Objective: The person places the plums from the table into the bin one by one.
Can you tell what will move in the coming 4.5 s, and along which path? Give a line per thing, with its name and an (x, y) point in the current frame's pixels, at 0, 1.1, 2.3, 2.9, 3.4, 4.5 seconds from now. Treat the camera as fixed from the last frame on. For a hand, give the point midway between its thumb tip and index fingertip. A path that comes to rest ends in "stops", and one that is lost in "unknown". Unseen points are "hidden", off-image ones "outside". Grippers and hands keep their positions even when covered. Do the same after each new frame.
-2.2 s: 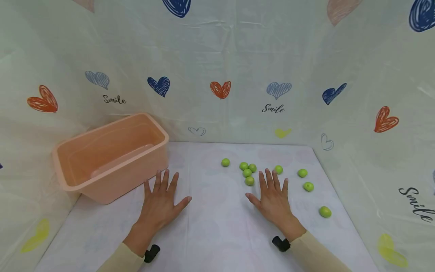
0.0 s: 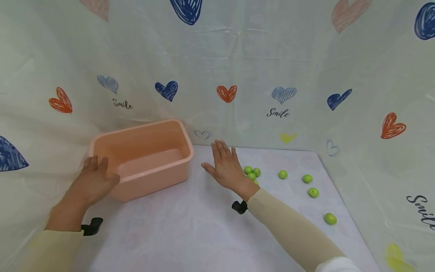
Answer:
pink plastic bin: (142, 159) (193, 170) (196, 186) (193, 187) (193, 186) (200, 188)
left hand: (105, 164) (153, 172) (151, 180) (146, 176) (146, 172) (152, 174)
right hand: (206, 154) (235, 163) (239, 175) (237, 176) (254, 169) (255, 187)

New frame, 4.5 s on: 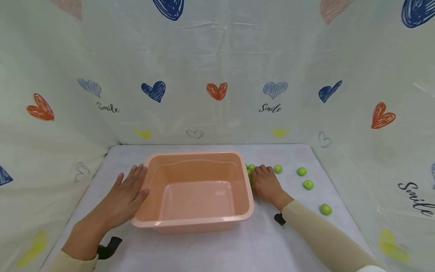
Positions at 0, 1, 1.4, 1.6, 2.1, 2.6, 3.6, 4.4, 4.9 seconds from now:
green plum: (251, 181) (257, 156) (221, 165) (207, 174) (184, 181) (180, 191) (182, 194) (186, 207) (186, 207)
right hand: (251, 184) (258, 159) (222, 166) (207, 175) (184, 181) (179, 190) (182, 194) (183, 180) (226, 142)

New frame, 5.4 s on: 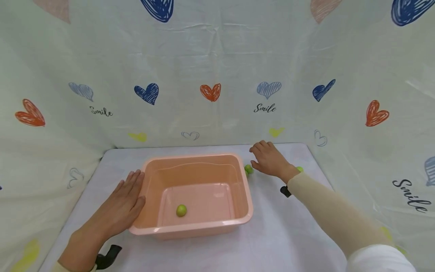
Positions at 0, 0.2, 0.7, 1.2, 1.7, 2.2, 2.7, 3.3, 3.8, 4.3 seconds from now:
green plum: (248, 169) (248, 169) (248, 170) (250, 167) (256, 163) (256, 160) (249, 152) (218, 145) (186, 155) (176, 172)
right hand: (251, 157) (250, 164) (249, 168) (252, 166) (260, 164) (260, 160) (254, 153) (225, 146) (193, 156) (182, 173)

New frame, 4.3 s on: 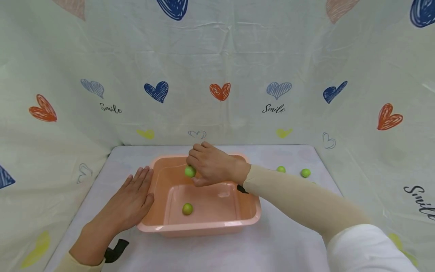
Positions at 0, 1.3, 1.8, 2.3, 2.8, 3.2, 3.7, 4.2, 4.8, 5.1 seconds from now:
green plum: (190, 172) (191, 180) (170, 200) stops
green plum: hidden hidden hidden hidden hidden hidden hidden (255, 175) (260, 170) (261, 168)
right hand: (190, 172) (191, 182) (192, 175) (219, 138) (251, 158) (250, 176) (250, 178) (253, 178) (262, 172) (262, 170)

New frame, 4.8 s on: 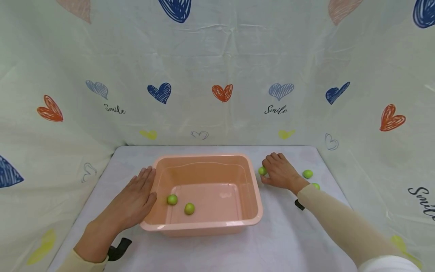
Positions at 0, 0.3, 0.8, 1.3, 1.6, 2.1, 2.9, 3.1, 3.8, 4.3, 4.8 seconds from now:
green plum: (262, 171) (262, 169) (262, 164) (260, 158) (253, 148) (222, 144) (186, 174) (186, 179) (190, 182) (191, 192) (191, 192)
right hand: (264, 172) (264, 171) (264, 165) (262, 159) (254, 148) (224, 145) (187, 174) (187, 178) (190, 183) (191, 181) (199, 150)

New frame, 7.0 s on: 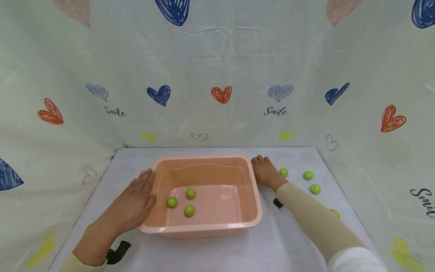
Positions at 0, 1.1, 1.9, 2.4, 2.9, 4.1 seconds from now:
green plum: hidden (257, 165) (260, 157) (258, 151) (236, 146) (191, 179)
right hand: (250, 170) (259, 168) (263, 159) (260, 152) (235, 148) (190, 182)

